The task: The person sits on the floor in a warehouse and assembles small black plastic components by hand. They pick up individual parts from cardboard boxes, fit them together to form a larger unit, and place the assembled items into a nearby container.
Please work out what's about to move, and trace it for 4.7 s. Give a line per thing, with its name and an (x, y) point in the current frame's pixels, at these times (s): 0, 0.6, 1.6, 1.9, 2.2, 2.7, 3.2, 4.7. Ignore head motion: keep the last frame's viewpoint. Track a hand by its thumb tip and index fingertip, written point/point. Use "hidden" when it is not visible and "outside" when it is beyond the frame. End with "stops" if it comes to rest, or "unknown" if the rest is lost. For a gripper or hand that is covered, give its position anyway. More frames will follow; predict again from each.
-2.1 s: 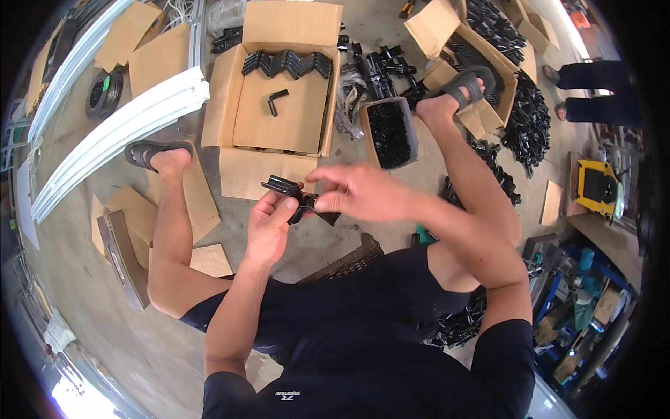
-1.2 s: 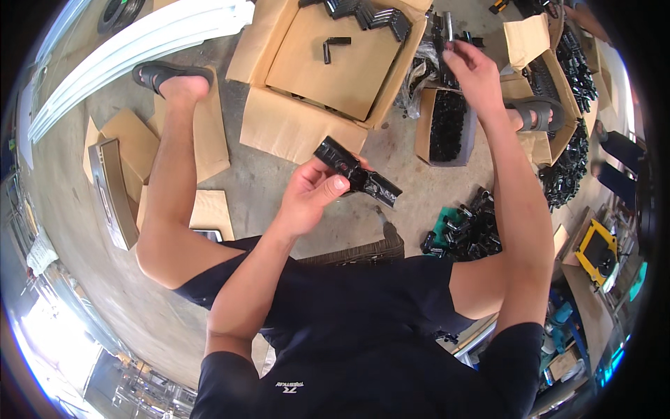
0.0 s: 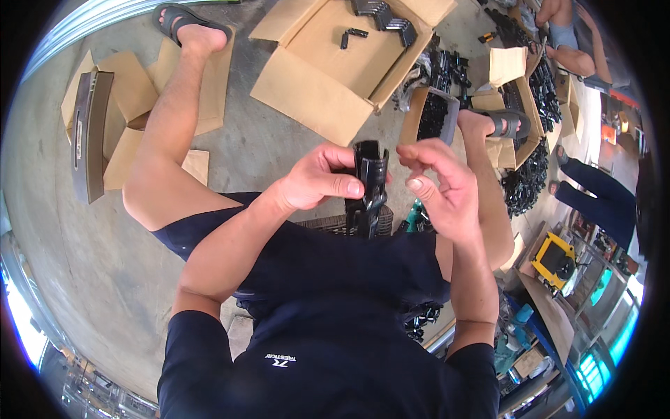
black T-shaped pipe connector: (364, 197) (378, 219) (389, 185) (389, 187) (390, 183) (374, 175) (372, 164) (356, 144)
black connector half-shell: (377, 184) (385, 216) hidden hidden hidden hidden hidden hidden
left hand: (358, 193)/(379, 180) (374, 189)/(399, 181) (380, 198)/(389, 176) (383, 199)/(393, 177) (384, 197)/(390, 176) (375, 170)/(379, 162) (371, 167)/(373, 158) (346, 158)/(346, 141)
right hand: (405, 184)/(404, 151) (406, 234)/(406, 181) (383, 197)/(407, 172) (384, 201)/(406, 177) (384, 192)/(402, 173) (432, 116)/(435, 116) (429, 119)/(430, 116) (363, 155)/(364, 148)

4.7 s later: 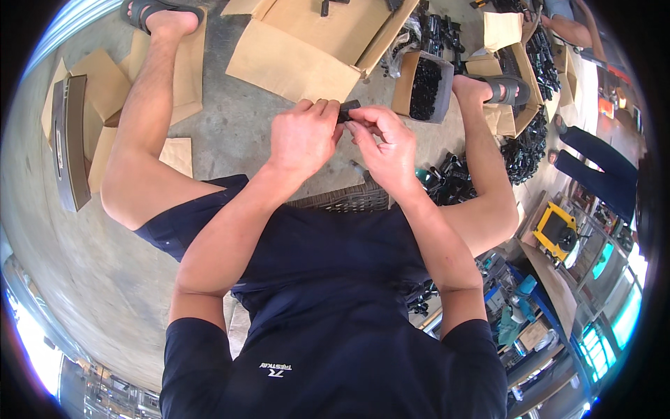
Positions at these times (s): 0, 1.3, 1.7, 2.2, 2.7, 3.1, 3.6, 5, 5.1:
black T-shaped pipe connector: (343, 113) (351, 132) (369, 129) (428, 85) (426, 88) (425, 97) stops
small metal nut: hidden hidden hidden hidden hidden (446, 92) (428, 90) hidden hidden
left hand: (334, 129)/(333, 111) (360, 150)/(353, 122) (372, 146)/(365, 118) (418, 66)/(415, 51) (423, 62)/(416, 67) (425, 79)/(417, 73) (416, 84)/(410, 75) stops
right hand: (352, 124)/(353, 116) (370, 143)/(364, 108) (387, 138)/(386, 105) (392, 74)/(391, 78) (376, 76)/(373, 76) (452, 97)/(446, 90) (433, 95)/(425, 91) (432, 98)/(426, 100) (432, 99)/(427, 100)

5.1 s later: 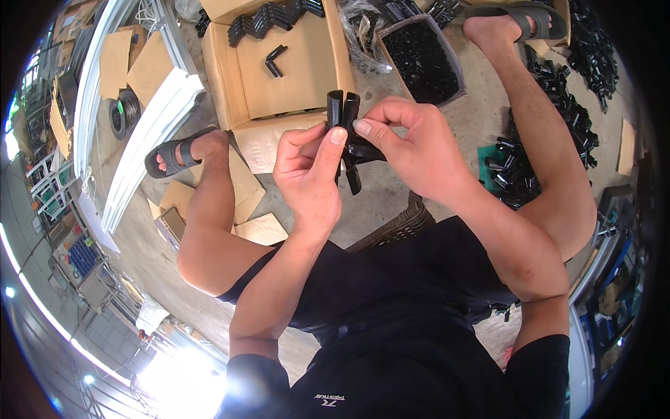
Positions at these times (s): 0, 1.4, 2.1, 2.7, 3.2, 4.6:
black T-shaped pipe connector: (349, 142) (352, 143) (352, 144) (351, 143) (335, 139) (349, 139)
left hand: (333, 135)/(324, 132) (336, 137)/(327, 132) (336, 137)/(327, 132) (334, 137)/(325, 132) (311, 126)/(314, 125) (364, 158)/(343, 121)
right hand: (363, 132)/(367, 130) (365, 133)/(367, 132) (365, 133)/(368, 129) (364, 134)/(368, 130) (354, 143)/(353, 123) (375, 118)/(368, 104)

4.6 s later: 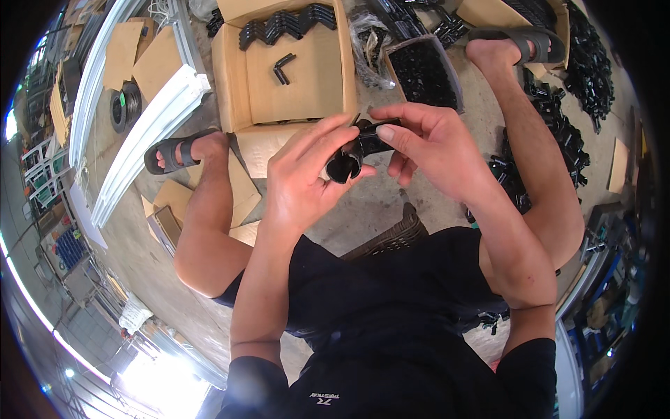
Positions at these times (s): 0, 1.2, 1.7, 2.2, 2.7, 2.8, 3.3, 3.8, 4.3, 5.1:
black T-shaped pipe connector: (356, 149) (367, 148) (370, 156) (355, 168) (384, 197) (381, 187) (356, 165) (341, 155) (338, 158) (342, 151)
small black bolt: hidden hidden hidden hidden hidden hidden (407, 60) (366, 165) (341, 168) hidden
left hand: (369, 167)/(352, 131) (376, 179)/(358, 135) (370, 188)/(365, 150) (354, 160)/(358, 141) (384, 189)/(390, 176) (386, 194)/(385, 174) (361, 178)/(345, 157) (344, 172)/(330, 155) stops
right hand: (382, 131)/(375, 118) (376, 159)/(369, 122) (376, 175)/(371, 135) (387, 102)/(382, 96) (409, 64)/(406, 57) (409, 61)/(405, 56) (406, 64)/(410, 62) (369, 169)/(354, 156) (349, 171)/(342, 161) (353, 173)/(339, 163)

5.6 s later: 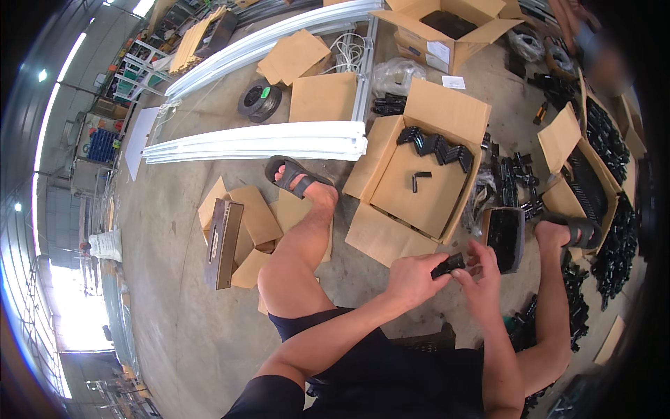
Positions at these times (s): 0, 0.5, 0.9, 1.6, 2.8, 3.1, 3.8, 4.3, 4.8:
black T-shaped pipe connector: (448, 266) (459, 269) (462, 272) (435, 273) (426, 255) (431, 258) (434, 258) (438, 263) (442, 264)
left hand: (445, 278)/(444, 258) (458, 283)/(459, 255) (460, 280)/(458, 264) (430, 264)/(426, 255) (419, 244)/(417, 236) (427, 254)/(420, 243) (429, 257)/(425, 246) (433, 262)/(430, 249) (437, 264)/(433, 250)
right hand: (455, 276)/(464, 250) (472, 275)/(473, 256) (469, 273)/(471, 256) (490, 194)/(490, 195) (453, 246)/(452, 238) (448, 253)/(446, 250) (447, 260)/(447, 255) (447, 263)/(447, 260) (451, 268)/(453, 267)

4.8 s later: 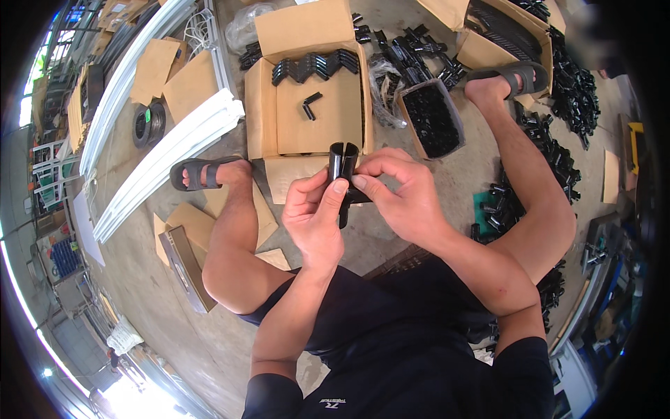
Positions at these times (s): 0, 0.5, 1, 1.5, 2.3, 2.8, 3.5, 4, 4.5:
black T-shaped pipe connector: (345, 181) (353, 174) (356, 172) (356, 173) (354, 175) (354, 179) (349, 181) stops
left hand: (339, 184)/(326, 172) (350, 185)/(340, 173) (352, 181)/(342, 171) (352, 181)/(343, 171) (350, 186)/(342, 176) (347, 188)/(336, 176) (344, 189)/(332, 178) unknown

